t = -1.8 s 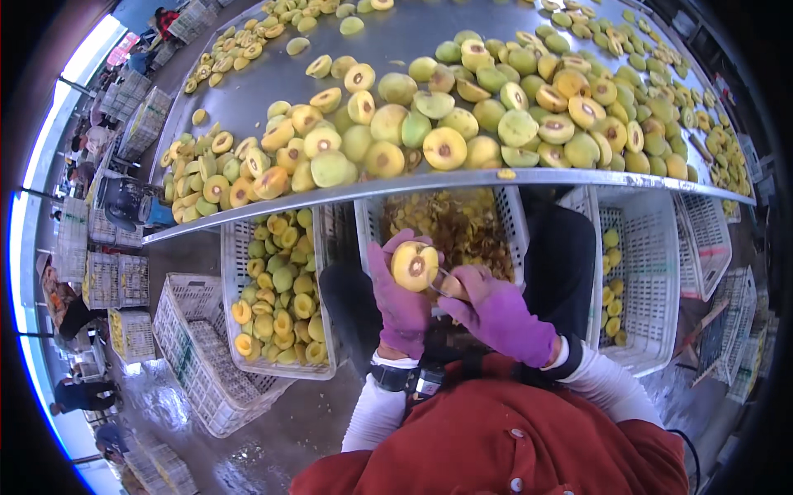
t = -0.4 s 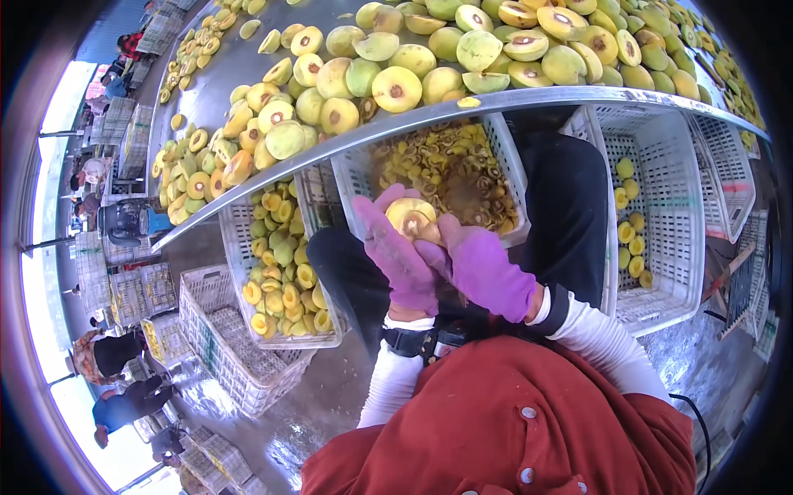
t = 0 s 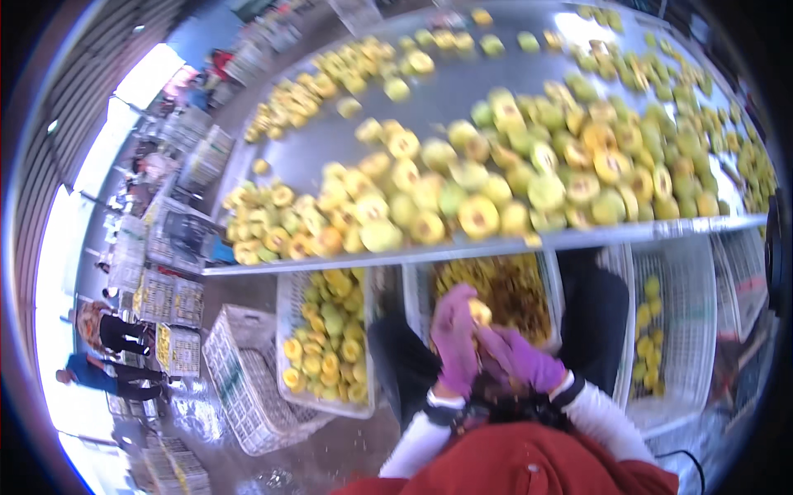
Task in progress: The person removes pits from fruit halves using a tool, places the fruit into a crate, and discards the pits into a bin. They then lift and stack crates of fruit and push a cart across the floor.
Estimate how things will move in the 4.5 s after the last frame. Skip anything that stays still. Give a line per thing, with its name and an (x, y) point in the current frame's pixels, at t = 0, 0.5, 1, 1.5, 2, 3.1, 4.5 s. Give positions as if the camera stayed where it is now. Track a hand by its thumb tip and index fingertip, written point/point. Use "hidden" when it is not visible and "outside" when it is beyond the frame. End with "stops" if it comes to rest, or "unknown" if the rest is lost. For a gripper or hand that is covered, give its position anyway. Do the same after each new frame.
yellow peach half: (478, 312) (482, 296) (430, 319) hidden hidden hidden hidden
left hand: (471, 304)/(471, 293) (477, 284)/(478, 279) (415, 308)/(423, 302) (359, 382)/(333, 398) (398, 482)/(387, 488) outside unknown
right hand: (474, 365)/(470, 345) (476, 329)/(474, 332) (490, 320)/(489, 315) (511, 340)/(508, 331) (412, 229)/(387, 205) (166, 487)/(153, 476) unknown

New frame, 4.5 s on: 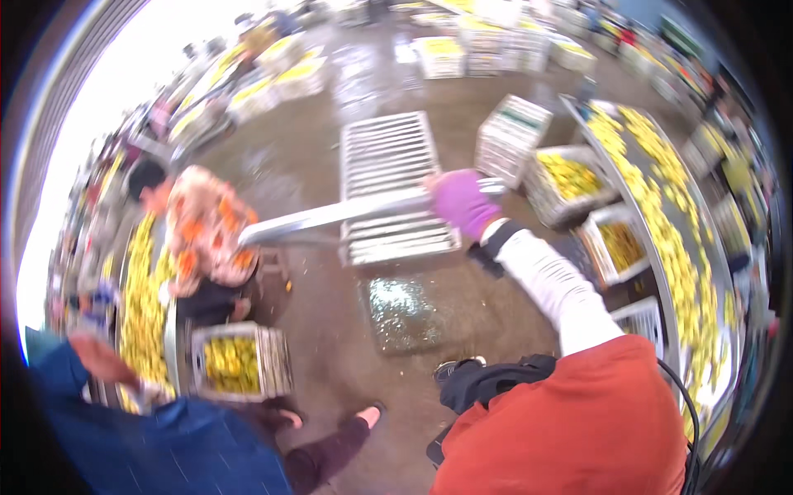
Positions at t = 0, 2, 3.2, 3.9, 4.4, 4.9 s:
left hand: (357, 480)/(368, 474) outside unknown

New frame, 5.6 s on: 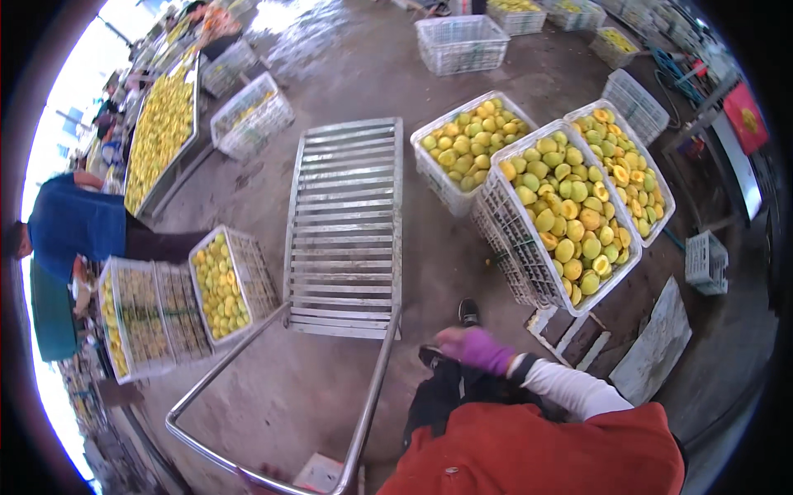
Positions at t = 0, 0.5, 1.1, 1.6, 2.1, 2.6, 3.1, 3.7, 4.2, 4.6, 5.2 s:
slatted metal push cart: (346, 235) (329, 244) stops
white crate of peach halves: (564, 213) (564, 213) (560, 205) (566, 191) (510, 186) (398, 243) (320, 309) (312, 321) (282, 292) (294, 328) (321, 308)
left hand: (253, 469)/(245, 459) (290, 475)/(270, 471) (480, 151)/(477, 145) (533, 143)/(520, 158) (472, 156)/(467, 176) (334, 243)/(332, 241) (231, 316)/(234, 318) (227, 322)/(233, 333) (255, 306)/(235, 311) (375, 361)/(382, 377) (376, 324)/(382, 327)
right hand: (446, 352)/(441, 340) (561, 327)/(562, 334) (599, 296)/(598, 294) (604, 299)/(595, 309) (618, 229)/(612, 244) (521, 218)/(523, 233) (380, 321)/(384, 326) (372, 324)/(375, 331) (383, 306)/(388, 310) (249, 284)/(236, 281) (244, 277)/(242, 272)

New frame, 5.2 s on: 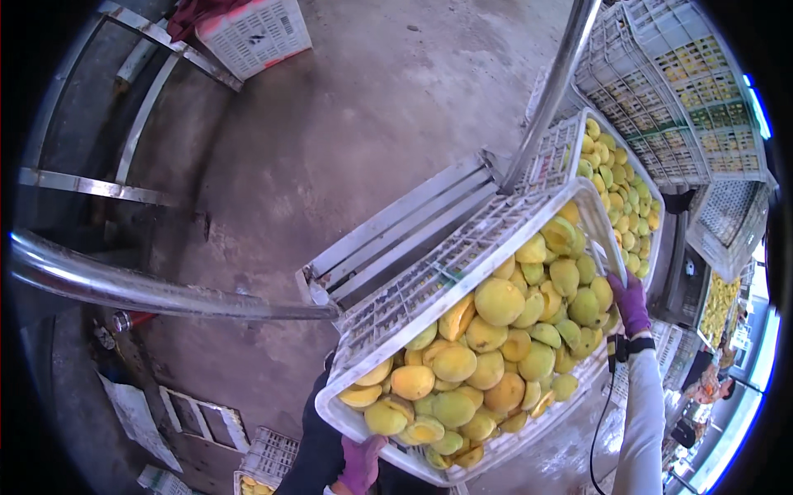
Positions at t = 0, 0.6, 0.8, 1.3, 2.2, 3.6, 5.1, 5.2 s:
white crate of peach halves: (477, 340) (473, 352) (483, 359) (472, 365) (491, 401) stops
white crate of peach halves: (264, 470) (264, 470) (264, 470) (264, 470) (264, 470) (302, 357) (263, 355) (264, 354)
left hand: (383, 430)/(371, 411) (379, 423)/(364, 407) (396, 433)/(390, 426) (392, 445)/(384, 427) (307, 450)/(307, 443) (338, 445)/(349, 440) (345, 466)/(357, 462) (350, 463)/(363, 460)
right hand: (609, 277)/(612, 273) (602, 302)/(608, 298) (614, 305)/(616, 304) (605, 305)/(612, 303) outside (206, 394)/(209, 390) (190, 389)/(189, 391) (191, 386)/(192, 389)

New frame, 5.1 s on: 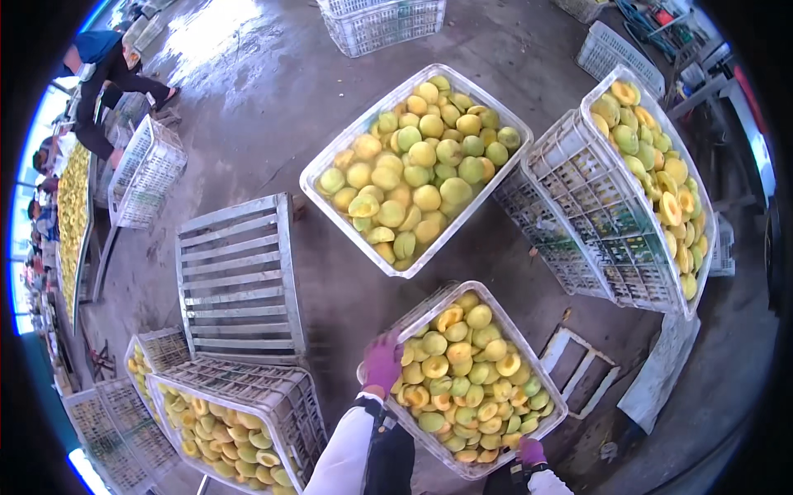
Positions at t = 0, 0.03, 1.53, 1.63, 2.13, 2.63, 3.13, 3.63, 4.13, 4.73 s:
white crate of peach halves: (468, 377) (466, 379) (454, 379) (453, 386) (435, 419) (350, 451) (242, 454) (248, 462) (237, 455) (260, 457)
left hand: (408, 347)/(398, 331) (398, 352)/(387, 336) (415, 329)/(406, 326) (415, 346)/(404, 343) (342, 445)/(336, 441) outside outside outside outside outside
right hand: (511, 450)/(518, 445) (508, 450)/(516, 443) (507, 436)/(519, 425) (507, 440)/(523, 428) (546, 448)/(572, 418) (469, 339)/(445, 292) (151, 417)/(153, 402) (147, 402)/(160, 396) (152, 423)/(154, 420) (125, 401)/(123, 388)

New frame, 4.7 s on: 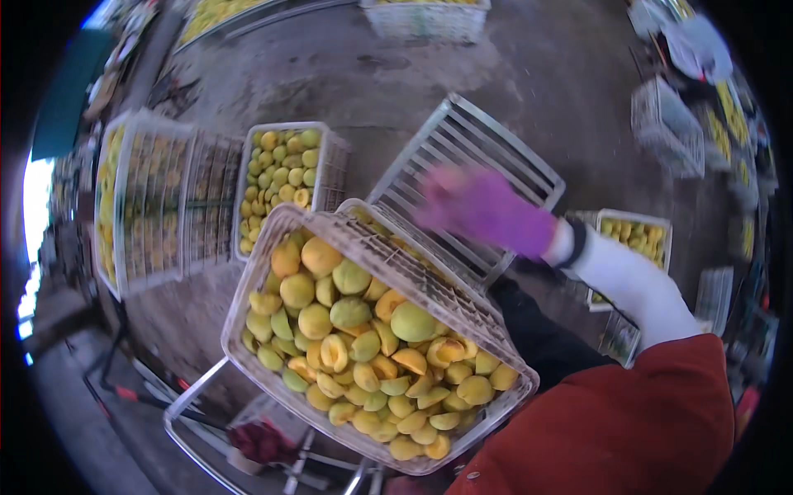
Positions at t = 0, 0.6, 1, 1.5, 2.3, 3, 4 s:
white crate of peach halves: (372, 340) (366, 348) (362, 348) (369, 340) (389, 331) stops
white crate of peach halves: (629, 245) (629, 245) (629, 245) (629, 245) (629, 245) (629, 245) (615, 261)
left hand: (377, 469)/(389, 464) (255, 261)/(252, 250) (253, 254)/(256, 241) (253, 249)/(252, 234) (377, 445)/(371, 436) (498, 384)/(490, 373) (592, 256)/(584, 264)
right hand: (419, 230)/(428, 209) (478, 366)/(482, 357) (488, 362)/(483, 349) (490, 361)/(487, 351) (590, 354)/(595, 353) (630, 349)/(624, 354) (655, 266)/(653, 267)

